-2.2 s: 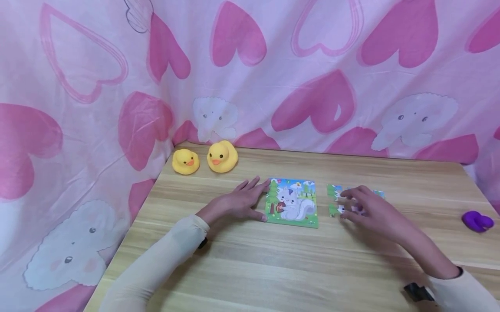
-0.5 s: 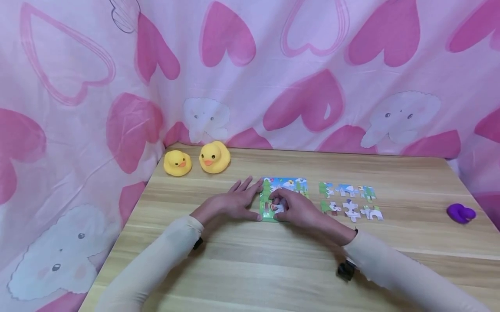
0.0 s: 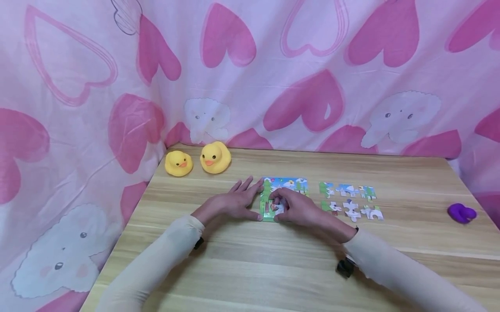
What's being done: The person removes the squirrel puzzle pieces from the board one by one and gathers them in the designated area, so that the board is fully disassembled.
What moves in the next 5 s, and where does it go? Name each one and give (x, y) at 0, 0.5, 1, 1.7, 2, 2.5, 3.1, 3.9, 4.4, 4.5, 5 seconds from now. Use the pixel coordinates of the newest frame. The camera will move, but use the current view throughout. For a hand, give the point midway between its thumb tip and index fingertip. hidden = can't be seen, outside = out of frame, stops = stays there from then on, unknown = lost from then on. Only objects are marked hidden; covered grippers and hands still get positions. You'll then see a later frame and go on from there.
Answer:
puzzle piece with brown tree stump: (270, 211) (270, 210) (269, 210) (270, 209) (269, 209) (269, 209) (270, 208) (332, 218) (333, 230) (334, 231) (332, 235)
right hand: (273, 210) (273, 210) (273, 212) (274, 210) (274, 211) (273, 210) (273, 210) (336, 220) (337, 230) (337, 231) (324, 224)

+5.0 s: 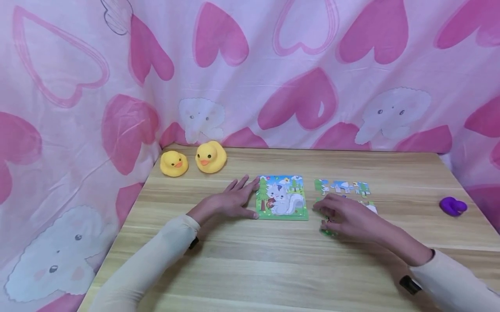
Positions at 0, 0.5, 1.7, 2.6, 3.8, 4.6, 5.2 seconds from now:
puzzle piece with white squirrel body: (282, 209) (282, 209) (282, 209) (283, 207) (307, 212) (355, 229) (352, 230)
right hand: (319, 220) (286, 208) (283, 210) (282, 212) (309, 214) (355, 232) (341, 223)

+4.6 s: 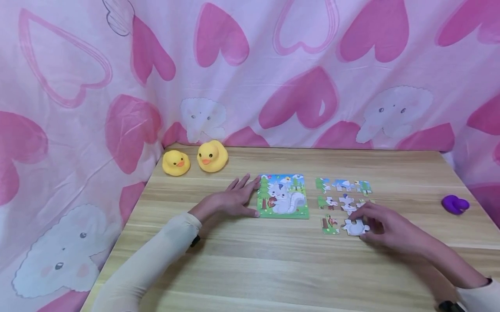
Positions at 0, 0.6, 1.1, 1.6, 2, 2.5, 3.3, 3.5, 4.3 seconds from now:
puzzle piece with squirrel tail and grass: (299, 208) (299, 208) (299, 208) (299, 208) (299, 208) (297, 206) (352, 205) (370, 214) (378, 225)
right hand: (356, 230) (342, 221) (302, 210) (299, 206) (299, 207) (299, 208) (356, 207) (373, 216) (380, 228)

